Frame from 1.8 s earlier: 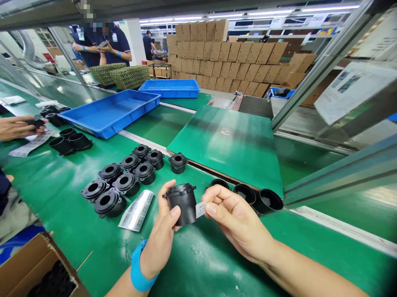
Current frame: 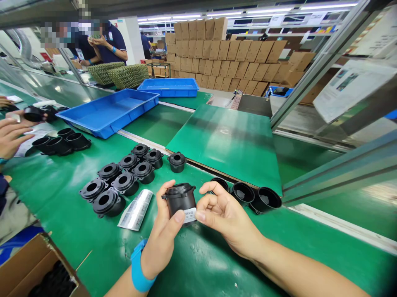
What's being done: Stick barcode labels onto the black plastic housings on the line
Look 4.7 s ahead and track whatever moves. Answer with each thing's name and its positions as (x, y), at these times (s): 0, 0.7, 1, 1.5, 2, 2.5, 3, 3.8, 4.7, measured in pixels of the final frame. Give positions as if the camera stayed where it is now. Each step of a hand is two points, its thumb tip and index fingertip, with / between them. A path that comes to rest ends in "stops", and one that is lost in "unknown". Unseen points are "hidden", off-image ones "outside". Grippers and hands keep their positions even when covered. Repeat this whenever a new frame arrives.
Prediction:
black plastic housing: (181, 203) (189, 209) (185, 203) (227, 225) (256, 222) stops
curled sheet of barcode labels: (136, 210) (136, 210) (136, 210) (136, 210) (160, 229) (162, 227) (162, 229) (163, 227) (153, 232)
small barcode label: (189, 215) (198, 227) (196, 212) hidden hidden hidden hidden hidden hidden
left hand: (178, 205)/(171, 183) (181, 217)/(172, 195) (175, 211)/(170, 194) (130, 218)/(119, 210) (154, 236)/(159, 221) (162, 230)/(162, 221) (161, 230)/(161, 224) (156, 228)/(154, 236) (157, 220)/(161, 228)
right hand: (193, 215)/(200, 195) (201, 215)/(192, 186) (200, 210)/(193, 187) (224, 241)/(209, 218) (160, 235)/(159, 211) (162, 226)/(165, 222) (164, 227)/(164, 224) (169, 218)/(170, 217) (168, 221)/(162, 209)

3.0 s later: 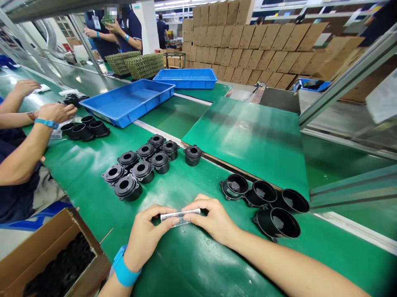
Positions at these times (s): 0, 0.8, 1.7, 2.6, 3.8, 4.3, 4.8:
curled sheet of barcode labels: (180, 217) (182, 215) (178, 217) (188, 221) (192, 240) (193, 213) (193, 213)
small barcode label: hidden hidden hidden (191, 192) (185, 199) (198, 191) (193, 199)
small barcode label: hidden hidden hidden (202, 175) (191, 187) (204, 177) (198, 183)
small barcode label: hidden hidden hidden (217, 161) (197, 177) (213, 166) (208, 172)
left hand: (177, 218)/(176, 213) (172, 215)/(170, 223) (174, 208)/(176, 216) (179, 221)/(183, 222) (180, 283)/(185, 245) (195, 277)/(187, 228) (129, 203)/(117, 189)
right hand: (181, 216)/(180, 213) (186, 208)/(186, 207) (186, 210)/(183, 198) (203, 193)/(221, 169) (191, 199)/(201, 180) (207, 189)/(217, 170) (202, 199)/(213, 175)

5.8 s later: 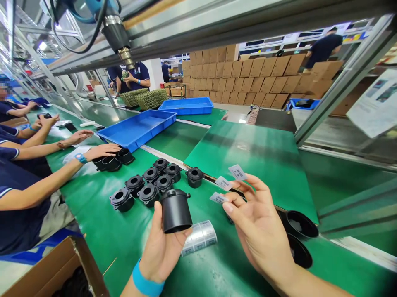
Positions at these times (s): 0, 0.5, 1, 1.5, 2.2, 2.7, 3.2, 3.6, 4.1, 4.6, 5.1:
black plastic housing: (176, 211) (181, 209) (187, 213) (190, 221) (190, 222) (190, 222) (191, 221) (195, 223) (212, 233) (223, 226) (223, 226)
black plastic housing: (122, 200) (122, 200) (122, 200) (122, 200) (122, 200) (122, 200) (122, 200) (122, 200) (122, 200) (143, 209) (188, 221)
small barcode label: (218, 198) (216, 196) (214, 204) (198, 229) (196, 233) (196, 233) (198, 233) (201, 233) hidden hidden hidden
small barcode label: (223, 183) (221, 183) (215, 185) (200, 182) (200, 182) (203, 183) (207, 183) (203, 184) hidden hidden hidden
small barcode label: (238, 172) (233, 172) (225, 174) (206, 182) (205, 183) (203, 184) (215, 184) (212, 183) (194, 192) (196, 187) (197, 181)
left hand: (161, 198)/(183, 198) (169, 201)/(183, 197) (178, 206)/(188, 201) (181, 215)/(181, 200) (181, 215)/(182, 200) (182, 217)/(182, 200) (176, 219)/(176, 201) (179, 220)/(182, 205) (132, 205)/(112, 195) (118, 203)/(134, 196) (171, 202)/(189, 199)
right hand: (227, 200)/(242, 176) (223, 197)/(239, 175) (219, 203)/(231, 177) (205, 230)/(210, 186) (202, 234)/(209, 187) (201, 236)/(209, 187) (206, 245)/(218, 193) (211, 214)/(214, 188) (214, 234)/(195, 196) (204, 235)/(201, 195) (197, 251)/(201, 187)

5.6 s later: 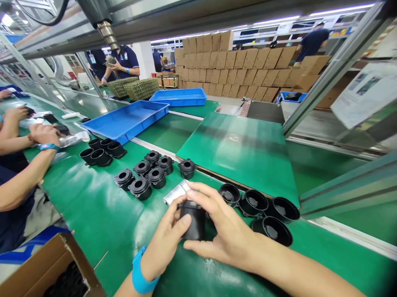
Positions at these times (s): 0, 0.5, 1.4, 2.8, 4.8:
black plastic housing: (192, 221) (182, 208) (179, 213) (178, 213) (199, 238)
black plastic housing: (140, 188) (140, 188) (140, 188) (140, 188) (186, 215)
small barcode label: hidden (205, 191) (185, 223) (187, 225) hidden
small barcode label: (199, 169) (212, 165) (190, 181) (195, 180) (187, 170)
left hand: (189, 212)/(191, 196) (168, 199)/(177, 190) (171, 206)/(172, 191) (165, 214)/(165, 196) unknown
right hand: (186, 241)/(188, 191) (215, 187)/(219, 168) (190, 219)/(195, 185) (191, 239)/(200, 187) (187, 241)/(188, 177)

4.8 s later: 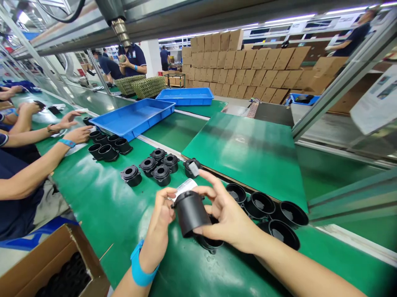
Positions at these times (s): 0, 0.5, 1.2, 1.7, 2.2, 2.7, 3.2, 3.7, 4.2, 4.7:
black plastic housing: (191, 213) (183, 201) (180, 209) (180, 210) (181, 209) (178, 211) (183, 216) (248, 253) (253, 258) (253, 258)
curled sheet of barcode labels: (186, 187) (186, 187) (186, 187) (186, 187) (186, 187) (186, 187) (186, 187) (186, 187) (187, 202) (181, 228)
small barcode label: (194, 168) (207, 191) (188, 220) (186, 223) (187, 222) (180, 225) (184, 234) hidden hidden hidden
right hand: (192, 238)/(194, 175) (216, 191)/(213, 192) (193, 217)/(194, 191) (191, 222)/(195, 196) (191, 221)/(196, 196) (184, 244)/(193, 192) (202, 232)/(191, 213) (247, 245)/(241, 248) (207, 209)/(204, 199) (186, 232)/(182, 218)

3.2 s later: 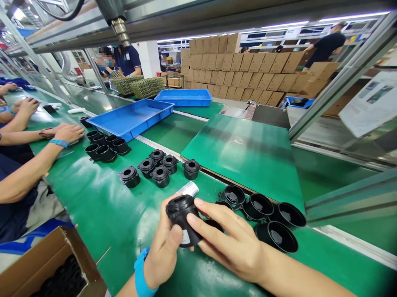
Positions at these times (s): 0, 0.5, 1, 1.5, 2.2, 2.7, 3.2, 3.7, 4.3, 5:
black plastic housing: (185, 219) (249, 255) (256, 263) stops
curled sheet of barcode labels: (188, 190) (188, 190) (187, 205) (183, 232) outside outside (173, 283) (180, 277) (177, 265) (176, 268)
left hand: (181, 219)/(183, 200) (175, 196)/(168, 185) (181, 210)/(183, 190) (176, 233)/(170, 212) (191, 296)/(189, 295) (186, 290)/(184, 292) (171, 248)/(170, 246) (175, 249)/(178, 240) (173, 244)/(168, 220) (134, 172)/(122, 166)
right hand: (203, 235)/(193, 216) (247, 247)/(241, 250) (208, 210)/(204, 201) (187, 234)/(182, 220) outside/(203, 292) outside/(200, 292) (206, 252)/(194, 259) (198, 247)/(188, 246) (182, 257)/(170, 249) (217, 219)/(226, 192)

